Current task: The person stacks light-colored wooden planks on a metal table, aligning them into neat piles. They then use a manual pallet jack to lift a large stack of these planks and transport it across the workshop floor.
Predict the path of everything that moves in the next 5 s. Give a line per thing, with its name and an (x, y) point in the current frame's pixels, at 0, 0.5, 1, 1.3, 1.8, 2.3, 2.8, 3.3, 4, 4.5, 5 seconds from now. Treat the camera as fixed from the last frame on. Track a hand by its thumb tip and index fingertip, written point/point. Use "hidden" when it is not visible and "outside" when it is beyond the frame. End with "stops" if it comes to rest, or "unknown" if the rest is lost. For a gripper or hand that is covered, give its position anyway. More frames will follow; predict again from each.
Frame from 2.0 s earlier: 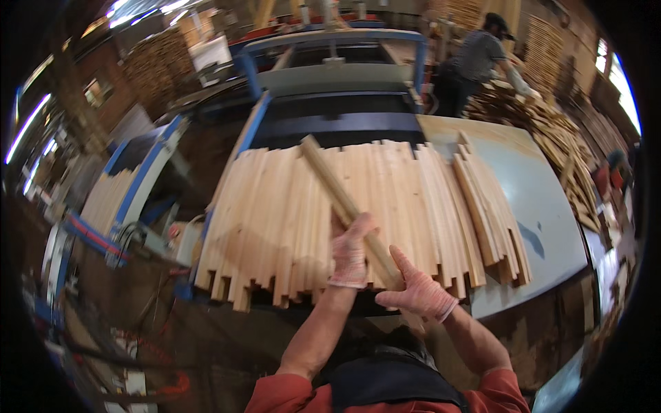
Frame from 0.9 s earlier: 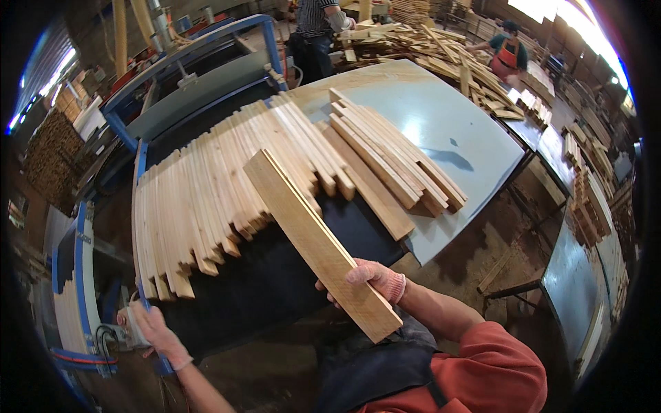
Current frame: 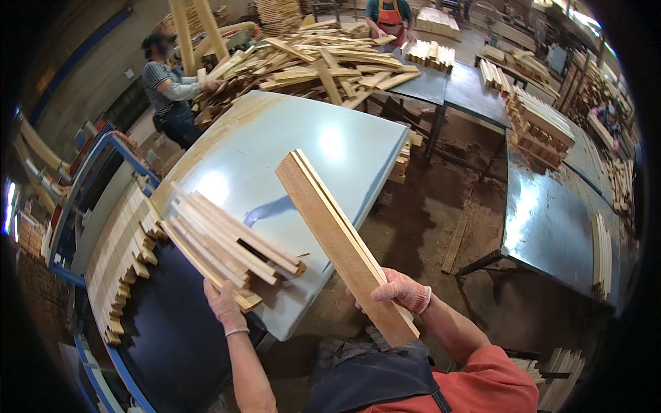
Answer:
pair of wooden planks: (344, 248) (395, 232) (435, 189) (455, 177) (481, 133) (489, 85) (515, 85) (538, 113) stops
left hand: (228, 283)/(218, 273) (224, 272)/(220, 263) (347, 170)/(341, 159) (448, 168)/(438, 155) (495, 140)/(483, 127) (494, 84)/(494, 86) (515, 79)/(513, 79) (537, 101)/(535, 100) (532, 95)/(532, 98) (537, 102)/(534, 103) (524, 90)/(522, 91)
right hand: (375, 298)/(352, 280) (425, 263)/(396, 255) (439, 215)/(426, 206) (456, 196)/(453, 184) (485, 147)/(489, 143) (523, 121)/(529, 124) (545, 129)/(547, 140) (541, 128)/(542, 144) (540, 124)/(542, 141) (539, 125)/(541, 142) (547, 127)/(551, 134)

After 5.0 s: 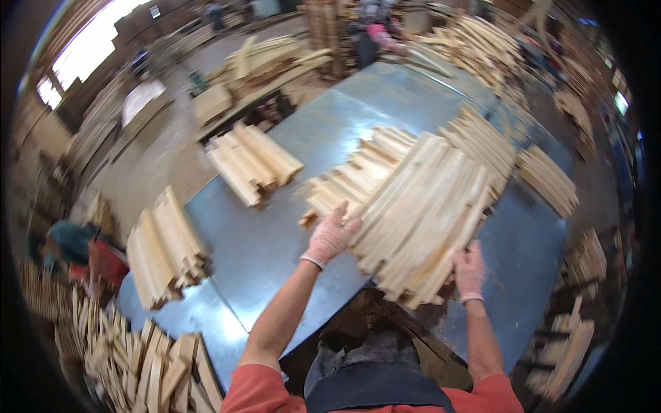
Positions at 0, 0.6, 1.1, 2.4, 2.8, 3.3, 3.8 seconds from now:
pair of wooden planks: (390, 190) (398, 178) (398, 178) hidden hidden hidden hidden
bundle of pale wooden slats: (253, 162) (253, 162) (244, 167) (254, 172) (240, 192) (218, 211) (221, 227)
few wooden slats: hidden (178, 235) (178, 235) (178, 225) (184, 211) (184, 227) (191, 236)
left hand: (359, 222)/(343, 205) (261, 326)/(263, 325) (215, 295)/(208, 303) (205, 284)/(193, 286) (220, 263)/(210, 263) (185, 245)/(182, 254) (208, 253)/(201, 261)
right hand: (460, 251)/(468, 242) (275, 298)/(278, 286) (258, 201)/(266, 197) (265, 165)/(266, 157) (251, 183)/(257, 167) (229, 194)/(236, 191) (245, 211)/(260, 207)

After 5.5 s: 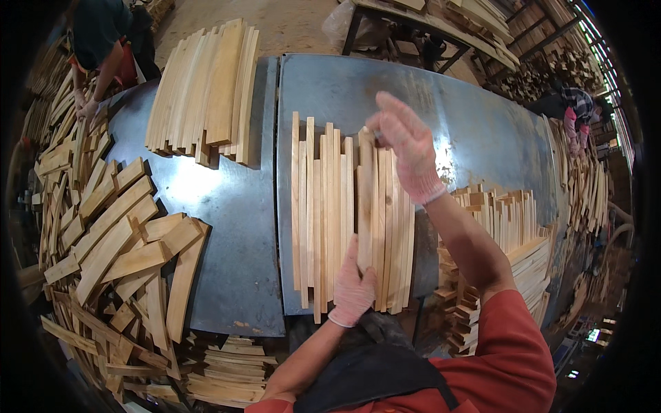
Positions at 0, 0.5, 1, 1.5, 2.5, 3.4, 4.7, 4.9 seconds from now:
single wooden plank: (366, 206) (248, 260) (270, 254) (288, 214) (519, 261) (353, 241) (286, 206) (289, 219)
dark-streaked wooden plank: hidden hidden hidden (378, 176) (532, 312) (532, 312) hidden hidden
left hand: (371, 273)/(353, 243) (262, 283)/(257, 259) (287, 279)/(284, 263) (306, 260)/(300, 234) (502, 272)/(512, 239) (441, 231)/(435, 209) (278, 239)/(281, 234) (283, 256)/(281, 251)
right hand: (382, 118)/(379, 98) (303, 119)/(313, 113) (315, 117)/(323, 121) (452, 117)/(432, 74) (531, 323)/(537, 316) (506, 333)/(515, 333) (397, 327)/(404, 314) (400, 311)/(405, 300)

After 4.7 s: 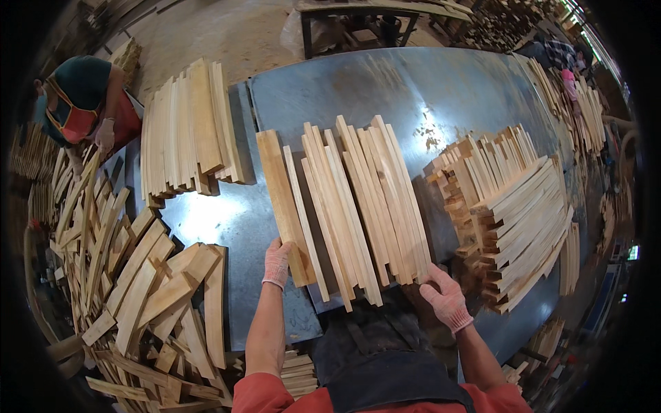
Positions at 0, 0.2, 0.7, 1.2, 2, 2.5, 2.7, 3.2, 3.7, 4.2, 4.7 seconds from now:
bundle of pale wooden slats: (359, 206) (356, 208) (354, 212) (351, 216) (359, 228) (350, 270) (335, 299) outside outside outside outside
single wooden plank: (284, 206) (289, 218) (308, 229) (323, 227) (322, 241) (312, 320) hidden hidden hidden hidden hidden
left hand: (289, 243)/(292, 238) (298, 257)/(296, 253) (300, 244)/(283, 231) (314, 233)/(301, 225) (330, 241)/(311, 227) (335, 323)/(301, 302) (334, 367)/(296, 351) outside outside outside outside
right hand: (423, 289)/(426, 275) (423, 275)/(425, 263) (418, 208)/(427, 196) (402, 206)/(407, 194) (404, 227)/(400, 220) (404, 272)/(396, 262) (395, 295)/(379, 283) outside outside outside outside

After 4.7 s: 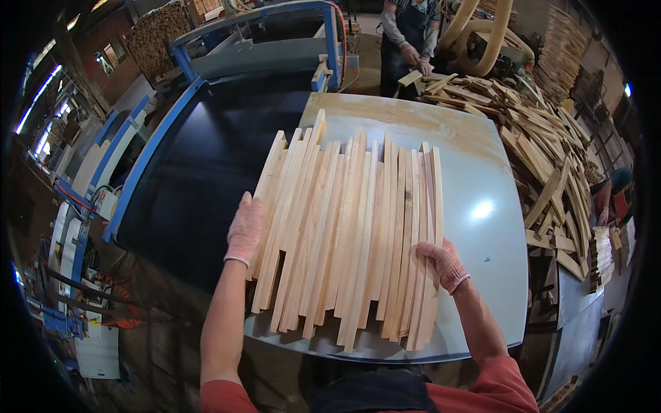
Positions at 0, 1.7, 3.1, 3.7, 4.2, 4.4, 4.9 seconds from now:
right hand: (422, 246)/(421, 237) (225, 339)/(229, 340) outside outside outside unknown

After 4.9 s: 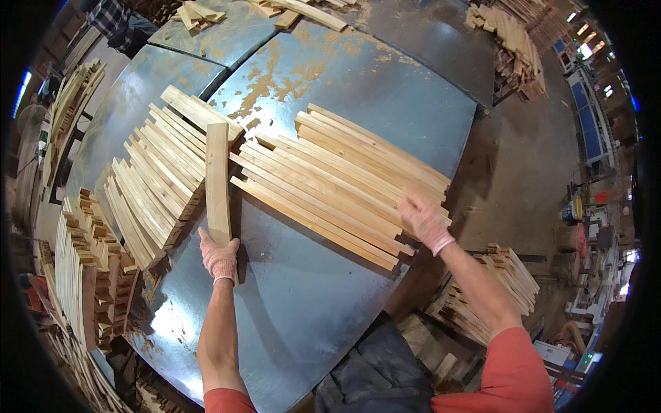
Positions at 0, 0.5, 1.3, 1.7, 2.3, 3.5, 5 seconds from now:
dark-streaked wooden plank: (218, 196) (304, 254) (270, 278) (274, 289) (225, 411) hidden hidden
bundle of tan wooden slats: (341, 184) (336, 191) (321, 242) (328, 248) (267, 325) outside hidden
left hand: (234, 245)/(200, 234) (333, 284)/(316, 273) (281, 276)/(262, 269) (287, 281)/(287, 272) (252, 386)/(239, 368) unknown
right hand: (399, 206)/(403, 202) (387, 142)/(397, 142) (368, 208)/(371, 194) (367, 224)/(362, 216) (315, 317)/(296, 288) unknown

